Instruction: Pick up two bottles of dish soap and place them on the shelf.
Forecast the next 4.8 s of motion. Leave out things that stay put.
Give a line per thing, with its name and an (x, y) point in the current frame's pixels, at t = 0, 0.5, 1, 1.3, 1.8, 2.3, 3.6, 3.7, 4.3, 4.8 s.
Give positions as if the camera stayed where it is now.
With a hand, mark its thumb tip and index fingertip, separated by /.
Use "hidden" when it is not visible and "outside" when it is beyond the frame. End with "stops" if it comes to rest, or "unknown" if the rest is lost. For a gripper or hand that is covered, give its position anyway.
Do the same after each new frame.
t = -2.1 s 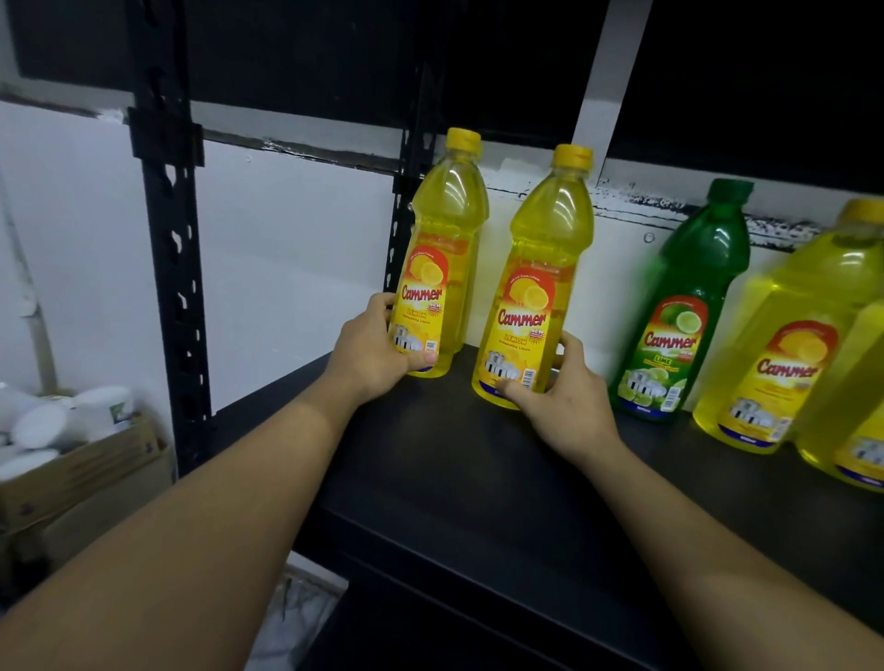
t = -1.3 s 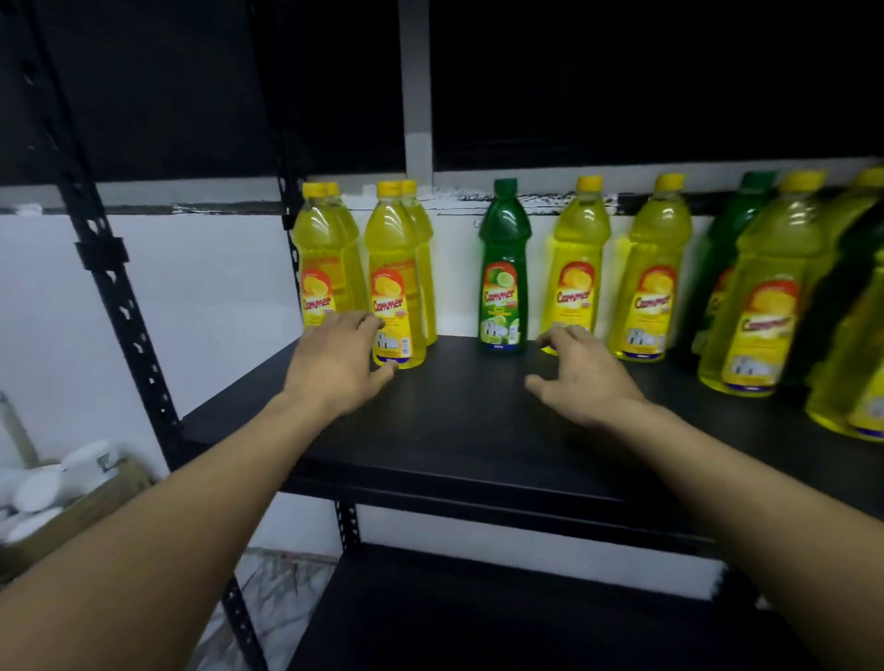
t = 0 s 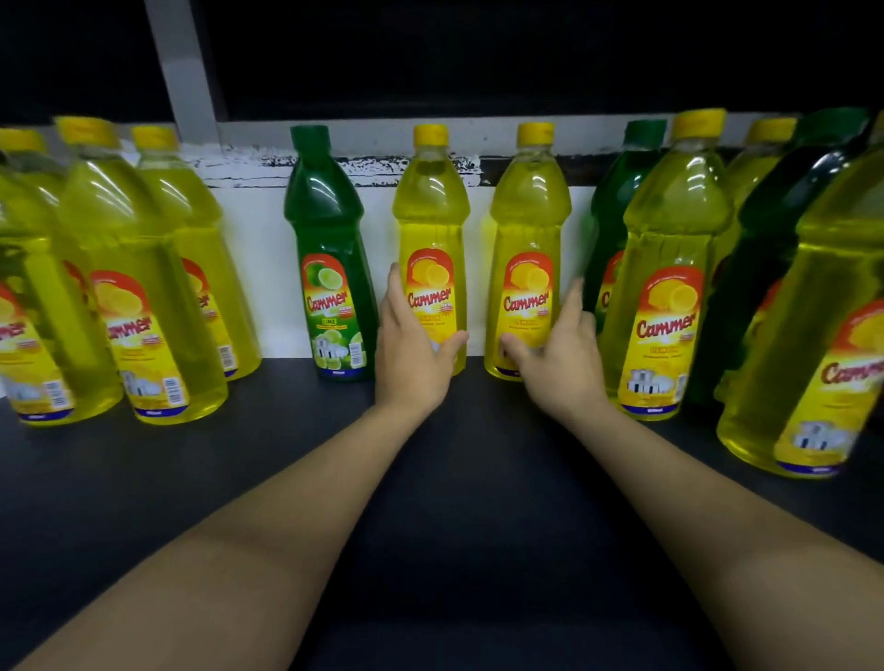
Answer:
yellow dish soap bottle: (431, 249) (430, 252) (414, 281) (376, 304) (227, 336) (106, 351) outside outside outside outside
yellow dish soap bottle: (528, 249) (519, 252) (520, 282) (494, 305) (442, 319) (379, 324) (282, 312) stops
left hand: (463, 331)/(392, 264) (465, 339)/(394, 264) (448, 379)/(358, 285) (415, 420)/(308, 306) (264, 473)/(127, 336) (158, 497)/outside outside outside outside outside
right hand: (505, 333)/(581, 278) (501, 336)/(551, 293) (501, 376)/(555, 313) (471, 418)/(528, 340) (414, 446)/(475, 359) (346, 453)/(399, 364) (4, 537)/(69, 441) outside/(46, 441) outside/(11, 404) outside/(29, 381)

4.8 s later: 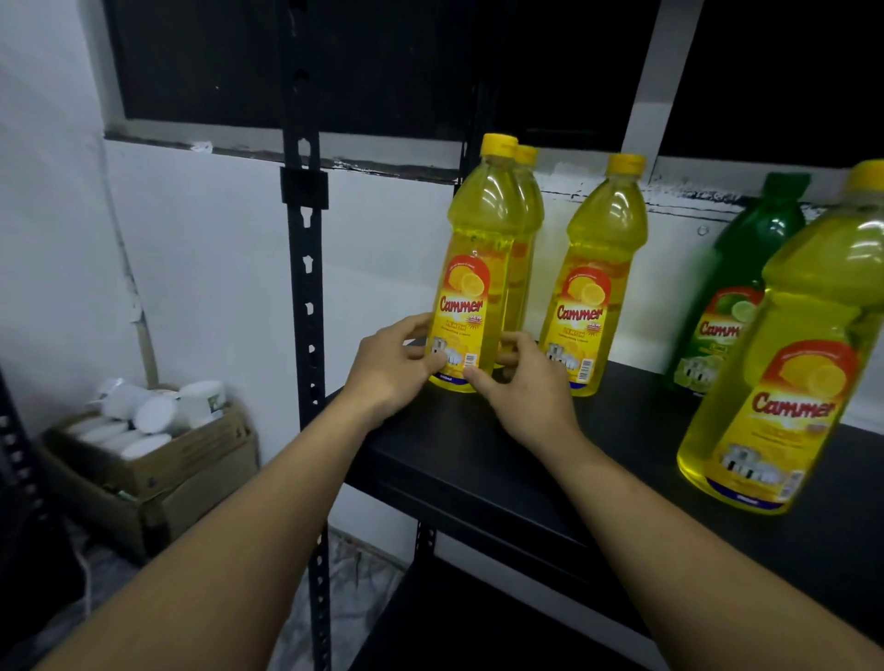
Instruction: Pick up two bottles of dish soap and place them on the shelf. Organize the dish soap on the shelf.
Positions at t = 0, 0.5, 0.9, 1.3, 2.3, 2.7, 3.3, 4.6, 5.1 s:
yellow dish soap bottle: (794, 346) (794, 346) (794, 346) (799, 337) (604, 298) (582, 287) (583, 286) (669, 306) (669, 306)
left hand: (446, 352)/(440, 314) (449, 357)/(443, 318) (493, 387)/(493, 371) (607, 458)/(570, 408) (556, 396)/(522, 350) (549, 381)/(521, 347) (544, 377)/(515, 348) outside outside
right hand: (465, 366)/(502, 333) (492, 398)/(508, 370) (685, 469)/(689, 437) (761, 433)/(829, 388) (571, 418)/(622, 335) (548, 402)/(627, 319) (569, 400)/(625, 330) outside outside

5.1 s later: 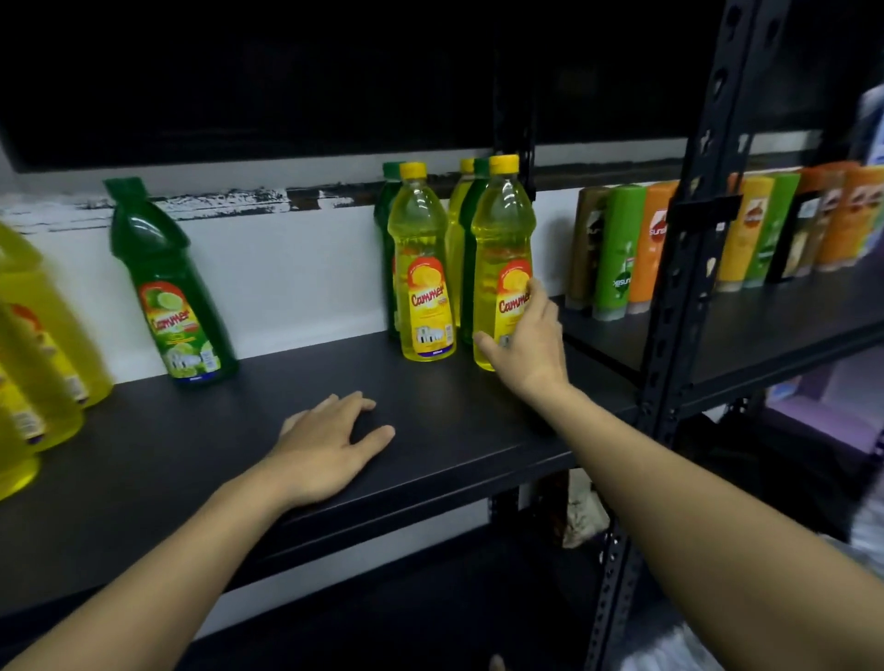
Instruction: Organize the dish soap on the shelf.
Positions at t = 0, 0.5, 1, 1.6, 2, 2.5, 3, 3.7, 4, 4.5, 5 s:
yellow dish soap bottle: (503, 263) (504, 262) (476, 274) (361, 283) (330, 274) (297, 264) (285, 263) stops
yellow dish soap bottle: (421, 264) (421, 264) (421, 264) (421, 264) (421, 264) (421, 264) (421, 264) (421, 264) (422, 260) (384, 274) (300, 288)
left hand: (389, 422)/(377, 398) (396, 416)/(382, 385) (392, 413)/(374, 396) (331, 423)/(302, 401) (328, 426)/(301, 401) stops
right hand: (478, 333)/(533, 281) (478, 333)/(535, 287) (455, 354)/(502, 307) (348, 366)/(405, 321) (319, 352)/(371, 312) (286, 336)/(340, 303) (273, 333)/(328, 299) (397, 294)/(446, 254) (392, 313)/(454, 265) (352, 337)/(412, 280) (272, 355)/(333, 307)

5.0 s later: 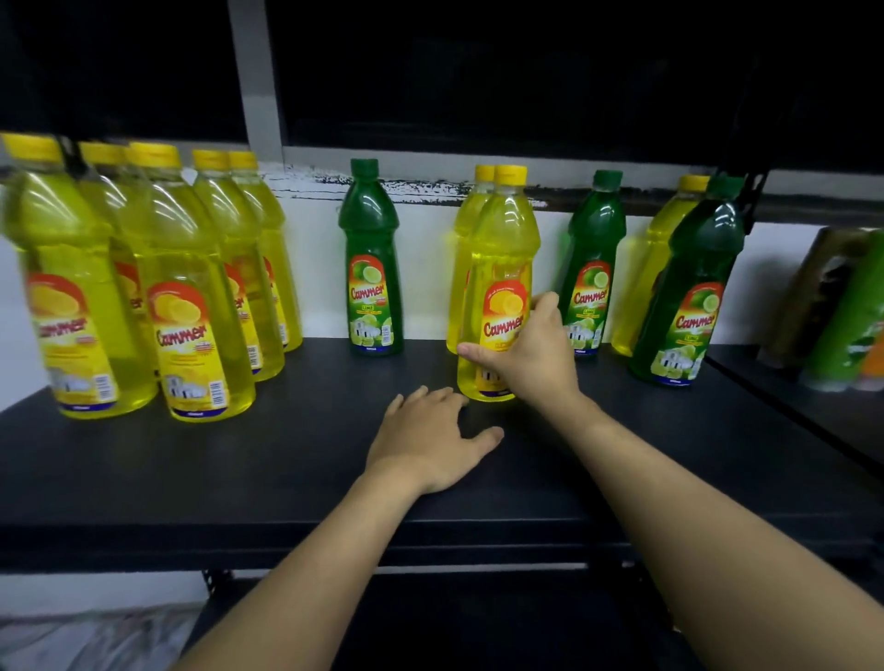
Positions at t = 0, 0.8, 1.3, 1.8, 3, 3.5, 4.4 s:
yellow dish soap bottle: (499, 285) (483, 277) stops
green dish soap bottle: (591, 266) (591, 266) (591, 266) (597, 269) (501, 313) (401, 301) (319, 278)
left hand: (502, 427)/(467, 397) (503, 426)/(470, 397) (503, 426)/(471, 399) (504, 425)/(471, 399) (481, 395)/(459, 364) (397, 378)/(379, 349) (349, 353)/(329, 321)
right hand: (461, 346)/(524, 310) (462, 342)/(524, 303) (553, 306)/(615, 291) (553, 324)/(607, 309) (520, 413)/(533, 381) (422, 391)/(447, 365) (388, 318)/(407, 280)

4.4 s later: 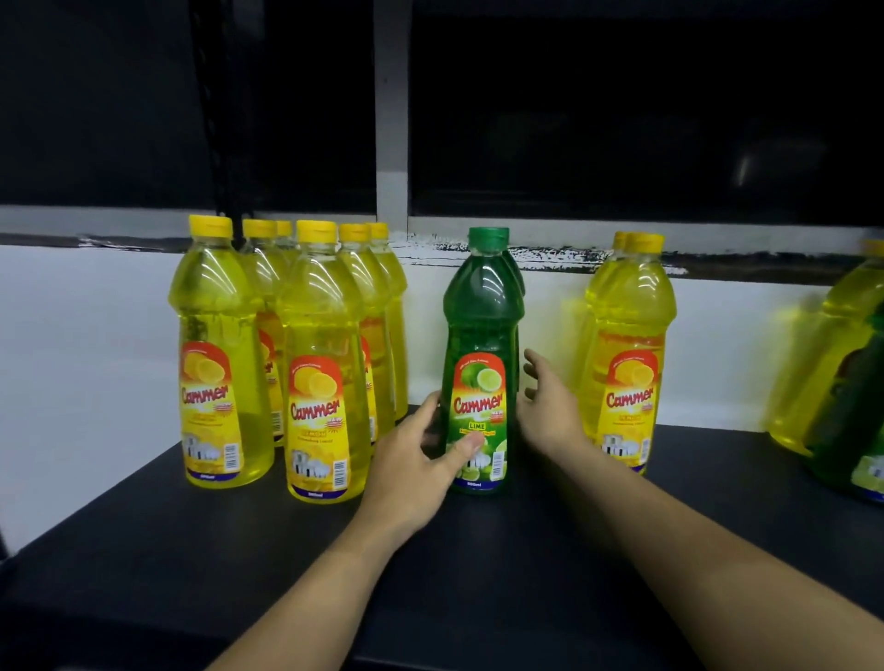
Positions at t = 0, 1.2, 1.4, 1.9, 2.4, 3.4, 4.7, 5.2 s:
green dish soap bottle: (515, 325) (495, 330) stops
green dish soap bottle: (481, 361) (471, 371) (469, 372) (470, 372) (466, 371) (475, 342) stops
green dish soap bottle: (856, 408) (856, 408) (856, 408) (856, 408) (856, 408) (856, 408) (856, 408) outside
left hand: (480, 437)/(463, 400) (466, 459)/(428, 398) (462, 455)/(425, 397) (459, 456)/(427, 399) (452, 454)/(423, 406) (468, 421)/(432, 380) (818, 587)/(732, 507) (812, 587)/(731, 519)
right hand: (507, 392)/(526, 351) (488, 387)/(497, 359) (475, 395)/(484, 366) (482, 396)/(494, 374) (501, 443)/(500, 423) (481, 425)/(506, 383) outside (855, 433)/outside

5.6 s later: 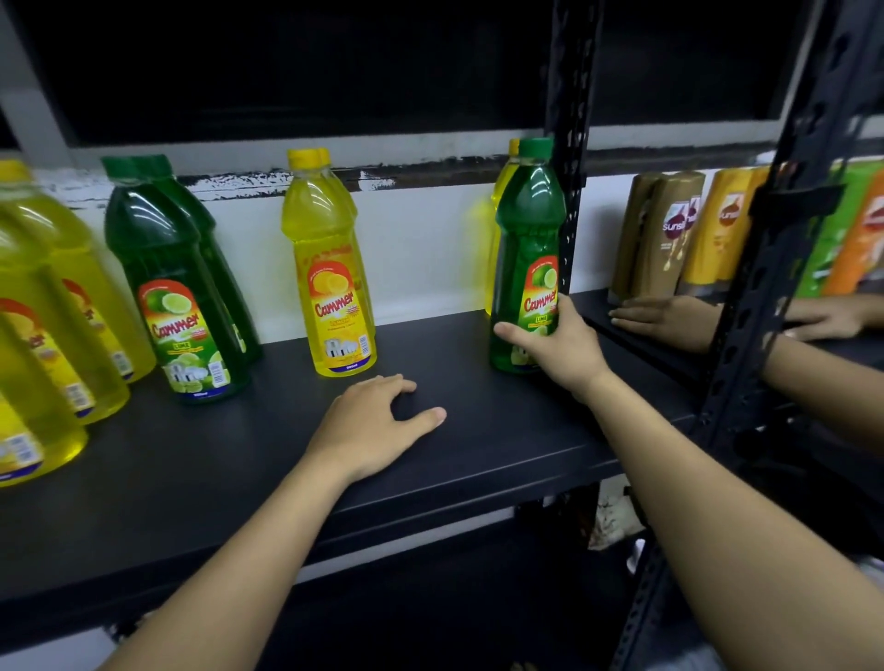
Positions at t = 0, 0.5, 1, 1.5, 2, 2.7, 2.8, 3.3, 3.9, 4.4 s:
green dish soap bottle: (526, 256) (468, 290) (285, 313) (143, 317) (143, 306) stops
left hand: (442, 408)/(417, 380) (389, 374)/(387, 338) (281, 409)/(247, 345) (144, 388)/(111, 365) (161, 398)/(118, 353) (160, 392)/(112, 346) (159, 392)/(115, 347) (157, 401)/(85, 348) (446, 397)/(413, 356) (449, 410)/(419, 371)
right hand: (497, 325)/(529, 304) (484, 387)/(466, 347) (315, 419)/(327, 363) (163, 424)/(210, 356) (170, 427)/(214, 347) (184, 408)/(206, 337) (185, 408)/(204, 338) (246, 396)/(267, 353) (477, 363)/(491, 335) (489, 294)/(530, 286)

